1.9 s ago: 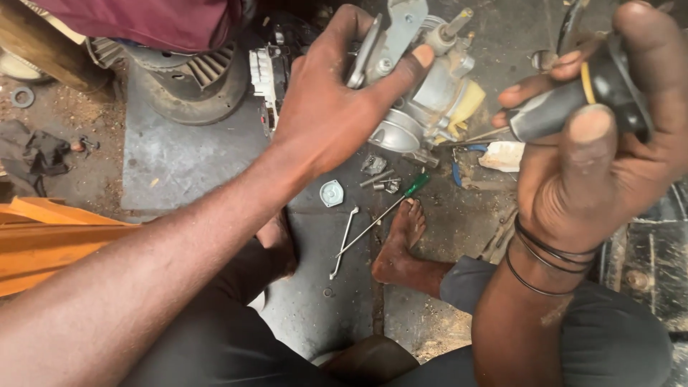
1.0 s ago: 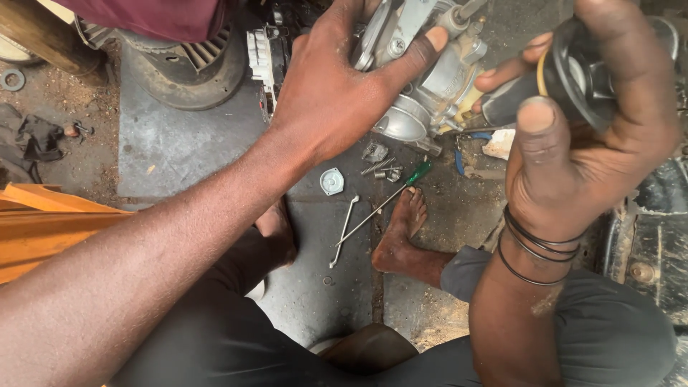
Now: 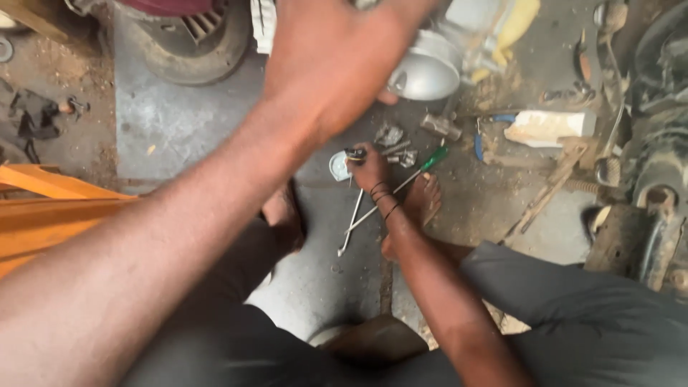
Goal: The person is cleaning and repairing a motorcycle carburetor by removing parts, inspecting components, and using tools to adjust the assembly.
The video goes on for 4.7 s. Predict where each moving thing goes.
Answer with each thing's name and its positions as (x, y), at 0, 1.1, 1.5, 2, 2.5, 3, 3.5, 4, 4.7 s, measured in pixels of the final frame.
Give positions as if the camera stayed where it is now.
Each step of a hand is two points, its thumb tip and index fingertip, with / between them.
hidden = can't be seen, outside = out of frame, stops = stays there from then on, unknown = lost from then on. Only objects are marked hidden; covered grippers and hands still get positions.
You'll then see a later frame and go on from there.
silver carburetor body: (441, 38) outside outside outside outside (411, 35) (461, 26) (367, 20) (361, 35)
black diaphragm slide with needle: (356, 157) (331, 152) stops
yellow plastic float: (514, 27) outside outside outside outside outside outside (433, 7) (435, 20)
left hand: outside/(418, 5) outside outside outside outside outside/(438, 14) outside outside outside/(330, 19)
right hand: (347, 160)/(356, 146) (433, 68)/(428, 64) (477, 70)/(488, 57) (475, 73)/(488, 69) (514, 74)/(519, 67) (386, 161)/(388, 162) (371, 126)/(372, 131) (416, 80)/outside (422, 67)/outside

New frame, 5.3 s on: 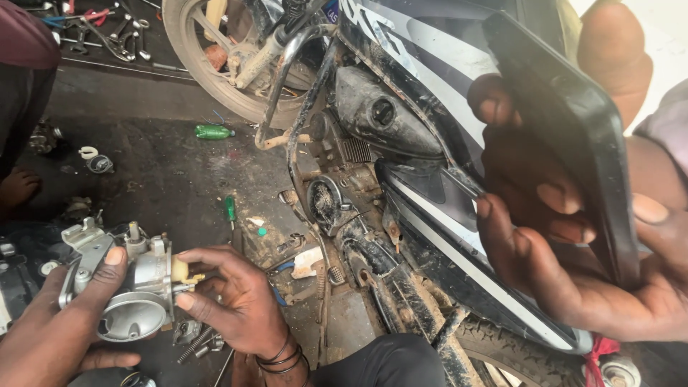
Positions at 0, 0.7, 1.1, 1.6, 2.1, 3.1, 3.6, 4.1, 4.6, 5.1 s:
silver carburetor body: (129, 285) (146, 269) (171, 274) (186, 281) (189, 282) (157, 302) (159, 292) (155, 319) (153, 337) (154, 326)
yellow plastic float: (179, 273) (196, 275) (150, 344) outside outside outside outside hidden hidden hidden
left hand: (122, 248)/(88, 273) (115, 243)/(74, 247) (112, 282)/(141, 278) (147, 282)/(161, 274) (152, 273)/(162, 263) (153, 283)/(122, 276) (117, 276)/(78, 280) (135, 324)/(111, 288) (150, 341)/(133, 304) (153, 341)/(111, 319)
right hand: (181, 297)/(181, 255) (238, 266)/(230, 231) (199, 274)/(198, 261) (156, 342)/(161, 346) (191, 360)/(188, 354) (224, 260)/(207, 259) (230, 289)/(219, 278) (232, 324)/(232, 303) (240, 304)/(231, 299) (224, 291)/(220, 285)

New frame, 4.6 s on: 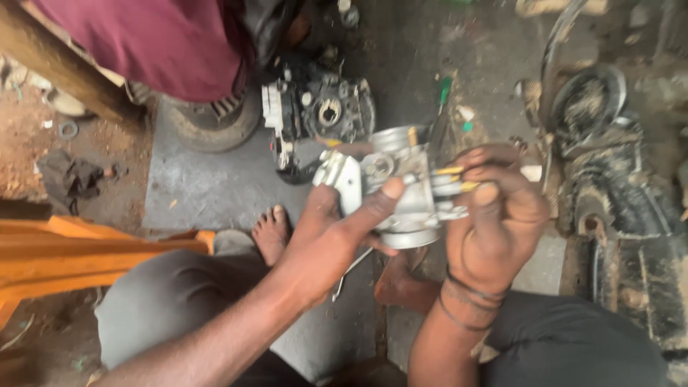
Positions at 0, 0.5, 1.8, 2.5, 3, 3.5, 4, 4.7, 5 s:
silver carburetor body: (396, 188) (394, 179) (391, 187) (392, 174) (389, 171) (401, 181) (399, 185) stops
left hand: (398, 189)/(383, 153) (396, 192)/(366, 159) (393, 194)/(351, 162) (395, 204)/(357, 160) (397, 194)/(363, 161) (410, 211)/(369, 172) (409, 215)/(373, 172) (408, 218)/(371, 176) (409, 222)/(371, 179)
right hand: (487, 191)/(473, 182) (460, 173)/(457, 165) (461, 172)/(459, 175) (455, 170)/(450, 177) (500, 118)/(445, 110) (636, 57)/(578, 59) (632, 72)/(571, 66) (628, 71)/(568, 62) (630, 70)/(570, 60)

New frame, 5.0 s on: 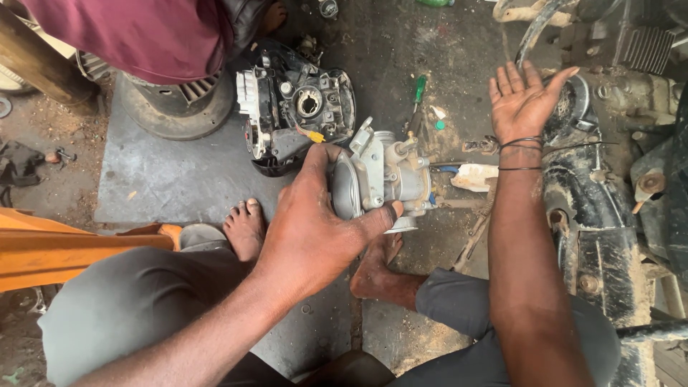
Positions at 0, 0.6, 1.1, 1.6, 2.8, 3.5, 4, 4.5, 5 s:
silver carburetor body: (381, 180) (382, 186) (385, 189) (389, 188) (382, 156) (395, 109) (388, 117) (346, 136) (328, 117)
left hand: (392, 212)/(351, 169) (394, 220)/(353, 175) (395, 223)/(352, 173) (400, 226)/(359, 175) (395, 193)/(355, 151) (334, 123)/(364, 130) (362, 143)/(348, 150) (329, 122)/(334, 148) (269, 95)/(347, 134)
right hand: (576, 72)/(524, 61) (593, 62)/(545, 43) outside (632, 28)/(554, 41) (485, 34)/(443, 42) (462, 79)/(431, 69) (459, 70)/(417, 80) (448, 93)/(405, 98) (459, 128)/(434, 80)

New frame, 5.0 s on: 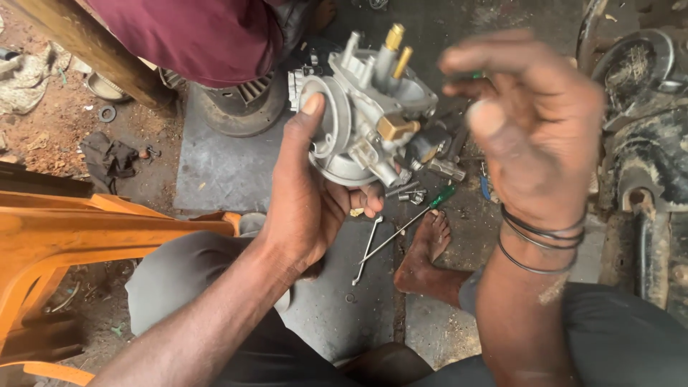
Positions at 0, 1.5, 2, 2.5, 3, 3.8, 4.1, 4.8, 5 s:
silver carburetor body: (363, 116) (469, 128) (447, 130) (397, 93) (413, 183) (398, 158) (402, 110) (424, 125) (430, 124)
small silver combination wrench: hidden hidden hidden (505, 136) (505, 136) (500, 122) (480, 63) hidden hidden
left hand: (307, 98)/(384, 132) (471, 228)/(425, 29) (457, 184)/(442, 42) (398, 133)/(368, 55) (416, 229)/(386, 121) (393, 199)/(379, 110) (394, 159)/(381, 46) (364, 68)/(410, 48) (443, 137)/(408, 66)
right hand: (491, 122)/(469, 72) (653, 101)/(505, 87) (609, 94)/(483, 100) (432, 87)/(422, 112) (485, 149)/(485, 149) (504, 119)/(504, 115) (460, 97)/(456, 87) (581, 34)/(510, 72) (548, 60)/(497, 93)

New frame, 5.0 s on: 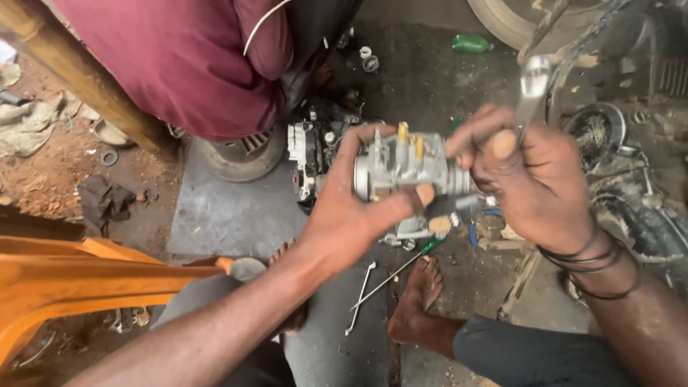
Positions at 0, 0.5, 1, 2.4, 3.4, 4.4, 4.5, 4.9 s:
silver carburetor body: (411, 180) (417, 198) (408, 190) (402, 203) (423, 287) (395, 239) stops
small silver combination wrench: (523, 116) (499, 135) (467, 165) (456, 165) (474, 206) (441, 209) (441, 204) (455, 203)
left hand: (421, 192)/(393, 132) (432, 235)/(408, 162) (427, 232)/(403, 158) (416, 235)/(400, 150) (404, 292)/(443, 220) (402, 259)/(411, 210) (403, 255)/(408, 202) (408, 258)/(415, 205)
right hand: (496, 139)/(464, 157) (514, 151)/(494, 156) (496, 184)/(476, 175) (468, 195)/(466, 174) (469, 220)/(465, 200) (428, 217)/(446, 217) (425, 214)/(436, 213) (432, 219)/(425, 206)

